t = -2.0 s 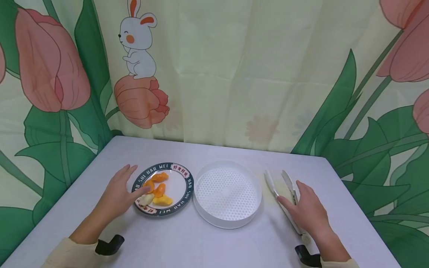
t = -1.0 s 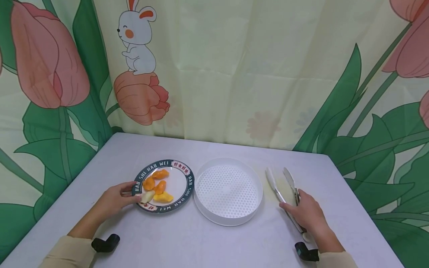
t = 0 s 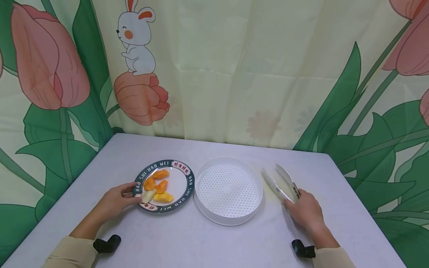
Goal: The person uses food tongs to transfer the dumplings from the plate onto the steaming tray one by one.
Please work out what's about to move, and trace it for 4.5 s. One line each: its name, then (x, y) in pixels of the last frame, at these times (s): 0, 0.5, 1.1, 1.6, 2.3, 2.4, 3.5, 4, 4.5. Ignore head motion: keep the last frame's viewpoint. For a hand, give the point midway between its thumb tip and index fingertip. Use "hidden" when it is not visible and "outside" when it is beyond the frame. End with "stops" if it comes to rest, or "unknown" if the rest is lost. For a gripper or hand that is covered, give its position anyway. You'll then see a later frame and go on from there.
white and metal food tongs: (285, 191) (282, 178) (243, 180) (212, 192) (194, 199) (193, 199) (192, 196) (205, 186) (236, 174)
yellow dumpling: (164, 197) (164, 197) (164, 197) (164, 197) (164, 197) (164, 197) (163, 192) (175, 179) (209, 165)
right hand: (296, 196) (289, 185) (253, 184) (224, 196) (205, 202) (204, 202) (205, 199) (220, 191) (249, 181)

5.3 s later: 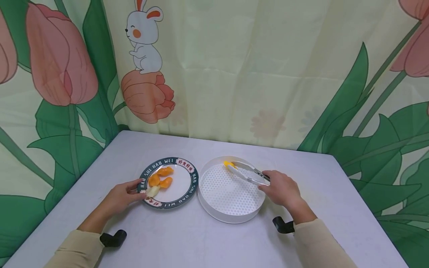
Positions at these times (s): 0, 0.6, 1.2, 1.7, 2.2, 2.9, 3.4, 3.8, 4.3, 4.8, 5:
white and metal food tongs: (251, 175) (248, 173) (217, 180) (199, 187) (191, 186) (188, 187) (192, 183) (206, 175) (229, 170) (239, 175) (239, 175)
orange dumpling: (166, 182) (166, 182) (166, 182) (166, 182) (166, 182) (166, 181) (167, 176) (180, 165) (203, 157) (216, 162) (217, 164)
right hand: (264, 182) (260, 179) (229, 185) (209, 191) (201, 191) (199, 191) (203, 189) (217, 181) (239, 178) (250, 181) (250, 182)

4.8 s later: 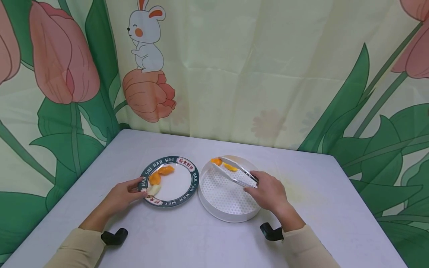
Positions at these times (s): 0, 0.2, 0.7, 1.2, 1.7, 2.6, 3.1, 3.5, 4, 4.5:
white and metal food tongs: (239, 174) (240, 175) (239, 176) (239, 176) (238, 174) (203, 186) (187, 191) (181, 193) stops
right hand: (250, 181) (251, 181) (250, 182) (250, 182) (248, 181) (214, 192) (198, 196) (193, 197) stops

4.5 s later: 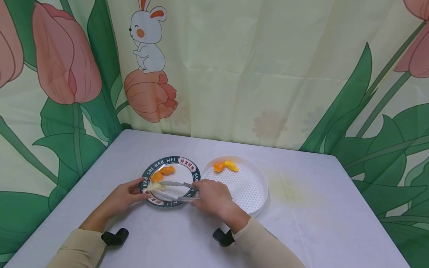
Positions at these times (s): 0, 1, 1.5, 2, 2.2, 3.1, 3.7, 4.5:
white and metal food tongs: (180, 191) (217, 176) (238, 179) (238, 186) (236, 187) (235, 182) (227, 178) (190, 184)
white dumpling: (156, 187) (191, 165) (214, 166) (211, 175) (211, 176) (211, 172) stops
right hand: (193, 196) (229, 183) (250, 186) (249, 193) (247, 193) (246, 189) (236, 185) (201, 189)

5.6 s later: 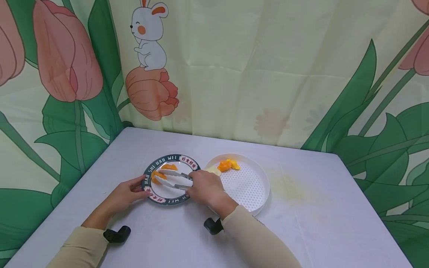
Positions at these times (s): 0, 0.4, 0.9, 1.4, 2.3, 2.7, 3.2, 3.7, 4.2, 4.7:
white and metal food tongs: (179, 181) (182, 178) (202, 172) (233, 171) (265, 176) (268, 178) (265, 178) (258, 173) (231, 173) (202, 174)
orange dumpling: (158, 177) (159, 173) (175, 162) (206, 160) (240, 165) (244, 167) stops
right hand: (189, 187) (195, 183) (213, 180) (244, 178) (277, 185) (280, 187) (278, 186) (269, 180) (241, 179) (213, 181)

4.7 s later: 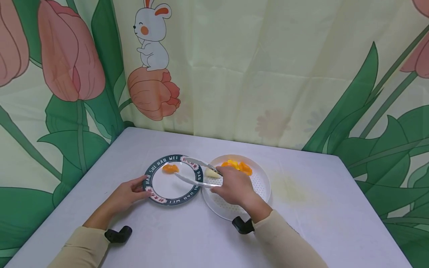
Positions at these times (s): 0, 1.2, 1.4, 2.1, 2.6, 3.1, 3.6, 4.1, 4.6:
white and metal food tongs: (203, 174) (190, 175) (190, 175) (199, 172) (218, 176) (241, 185) (244, 192) (241, 193) (237, 193)
orange dumpling: (170, 169) (171, 168) (171, 168) (176, 163) (191, 164) (214, 169) (215, 178) (214, 180) (212, 180)
right hand: (215, 181) (200, 180) (201, 180) (210, 179) (229, 183) (253, 191) (254, 198) (252, 199) (248, 199)

